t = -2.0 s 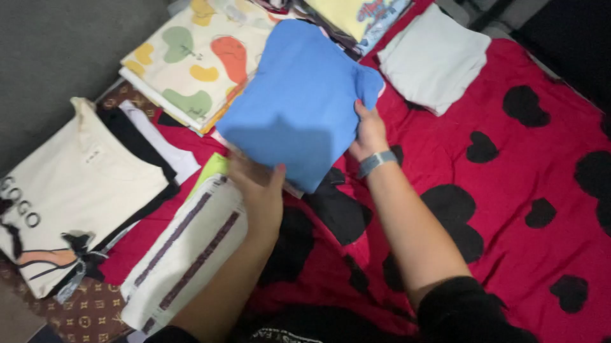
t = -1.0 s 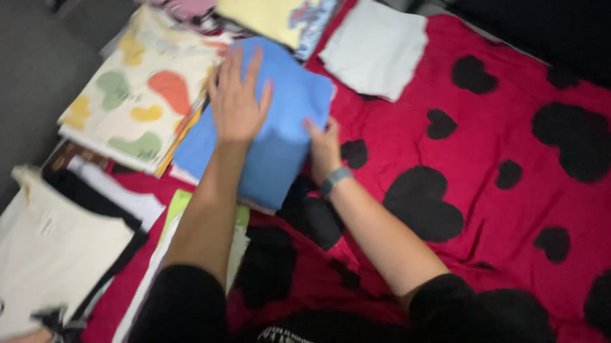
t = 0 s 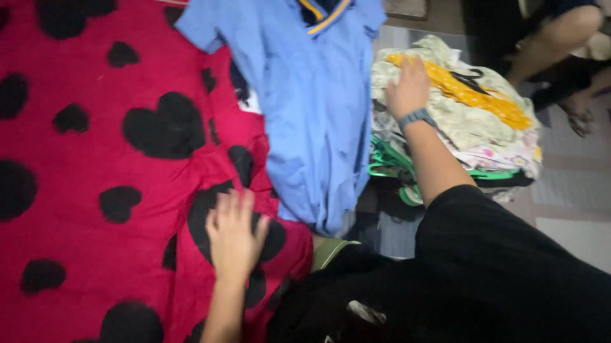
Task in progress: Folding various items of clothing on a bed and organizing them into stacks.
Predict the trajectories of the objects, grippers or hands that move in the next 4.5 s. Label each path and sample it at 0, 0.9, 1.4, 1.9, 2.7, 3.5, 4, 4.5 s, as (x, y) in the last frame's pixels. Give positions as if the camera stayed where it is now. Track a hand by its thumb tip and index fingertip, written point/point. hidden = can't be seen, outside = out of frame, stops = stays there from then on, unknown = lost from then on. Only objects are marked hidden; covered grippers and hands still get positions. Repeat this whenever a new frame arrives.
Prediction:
yellow polka-dot shorts: (463, 91) (448, 74) (433, 22) (85, 274) (125, 299) hidden hidden (133, 335)
black hanger: (470, 81) (483, 78) (342, 181) outside outside outside hidden hidden
left hand: (260, 217)/(235, 190) (268, 206)/(261, 195) (232, 194)/(232, 186) (134, 317)/(146, 310) outside outside outside unknown
right hand: (388, 84)/(405, 58) (467, 100)/(501, 100) outside (184, 315)/(162, 314) (219, 332)/(213, 316) outside outside outside

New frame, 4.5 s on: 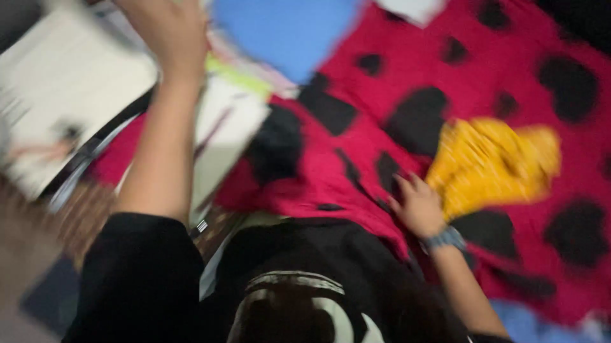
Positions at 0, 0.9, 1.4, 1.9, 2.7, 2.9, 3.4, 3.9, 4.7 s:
yellow polka-dot shorts: (489, 164) (567, 133) (596, 147) outside (451, 122) (451, 123) (453, 131) (448, 137) (446, 140)
right hand: (391, 200)/(400, 175) outside outside outside (482, 202)/(486, 205) (472, 201)/(482, 205) (478, 229)/(489, 230) (510, 200)/(512, 202) (546, 182)/(552, 185)

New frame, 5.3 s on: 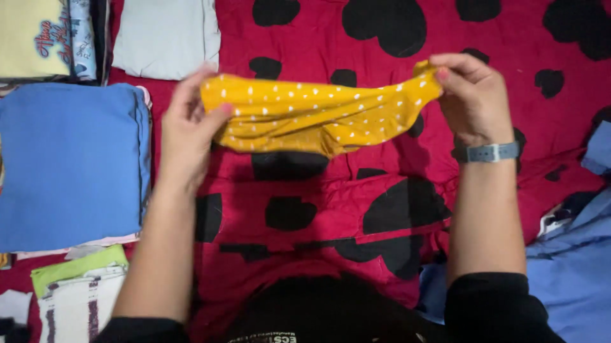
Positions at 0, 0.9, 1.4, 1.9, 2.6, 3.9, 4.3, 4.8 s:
yellow polka-dot shorts: (315, 114) (309, 110) (300, 101) (281, 100) (273, 104) (221, 218) outside outside
striped white towel with green cloth: (78, 300) (78, 300) (78, 300) (78, 300) (78, 300) (78, 300) (78, 300) outside
left hand: (223, 104)/(200, 70) (248, 152)/(246, 137) (248, 96)/(249, 107) (235, 98)/(257, 107) (272, 74)/(253, 50) (201, 214)/(193, 195) outside/(108, 309) outside
right hand: (440, 69)/(440, 56) (388, 161)/(390, 151) (357, 116)/(379, 107) (275, 131)/(273, 121) (272, 152)/(261, 118) (260, 160)/(247, 160) (154, 256)/(143, 249) (119, 296)/(114, 288)

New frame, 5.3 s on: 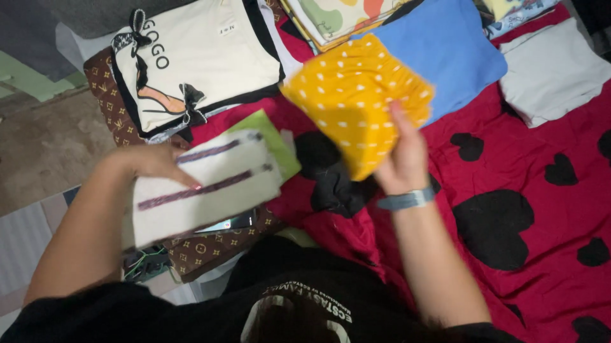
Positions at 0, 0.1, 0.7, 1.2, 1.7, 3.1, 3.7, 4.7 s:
yellow polka-dot shorts: (358, 103) (329, 113) (321, 134) (326, 107) stops
striped white towel with green cloth: (208, 183) (200, 189) (219, 165) stops
beige patterned shorts: hidden hidden hidden hidden outside outside (534, 323) (571, 323)
white hanger: hidden hidden hidden hidden hidden hidden (492, 227) (513, 248)
left hand: (198, 190)/(201, 173) (188, 195)/(191, 177) (359, 130)/(359, 97) (429, 160)/(445, 99) outside outside (464, 243)/(470, 232) (536, 191)/(540, 178)
right hand: (391, 109)/(374, 96) (359, 128)/(350, 115) (349, 150)/(344, 136) (485, 199)/(481, 183) outside outside (544, 332)/outside (509, 302)/(522, 295)

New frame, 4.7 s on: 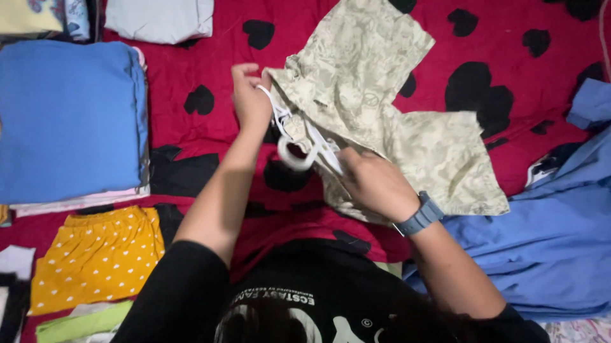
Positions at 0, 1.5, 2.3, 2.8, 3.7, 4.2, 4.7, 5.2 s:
beige patterned shorts: (382, 119) (345, 128) (345, 128) (345, 128) (345, 128) (315, 110) (304, 108) (309, 127)
white hanger: (305, 133) (234, 187) outside outside hidden hidden hidden hidden
left hand: (265, 78)/(252, 70) (240, 212)/(247, 184) outside outside (172, 135)/(168, 126) (207, 57)/(202, 56) (232, 155)/(202, 147) (189, 161)/(180, 146)
right hand: (344, 173)/(343, 155) (238, 183)/(230, 158) outside outside (300, 111)/(298, 88) (396, 58)/(419, 49) (412, 152)/(422, 150) (419, 205)/(415, 202)

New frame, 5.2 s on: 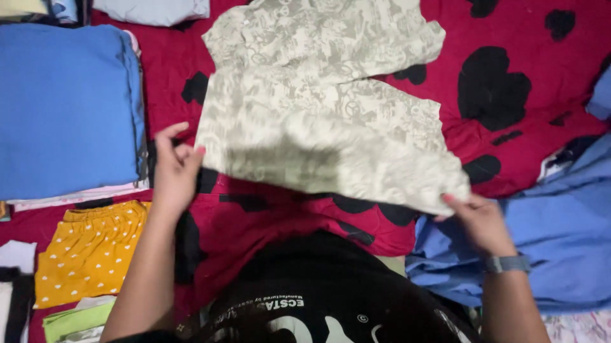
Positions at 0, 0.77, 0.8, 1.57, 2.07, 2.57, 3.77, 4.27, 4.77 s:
beige patterned shorts: (329, 114) (347, 37) (347, 28) (333, 32) (324, 34) (317, 51) (309, 40) (310, 43) (327, 47)
left hand: (205, 152)/(195, 136) (202, 30)/(195, 30) (206, 22)/(199, 23) outside (229, 87)/(238, 63) (282, 59)/(262, 17) (194, 2)/(207, 6) (178, 5)/(192, 7) (217, 27)/(212, 6)
right hand: (448, 197)/(442, 194) outside outside outside (411, 99)/(409, 80) (416, 32)/(434, 0) outside outside (411, 49)/(406, 29)

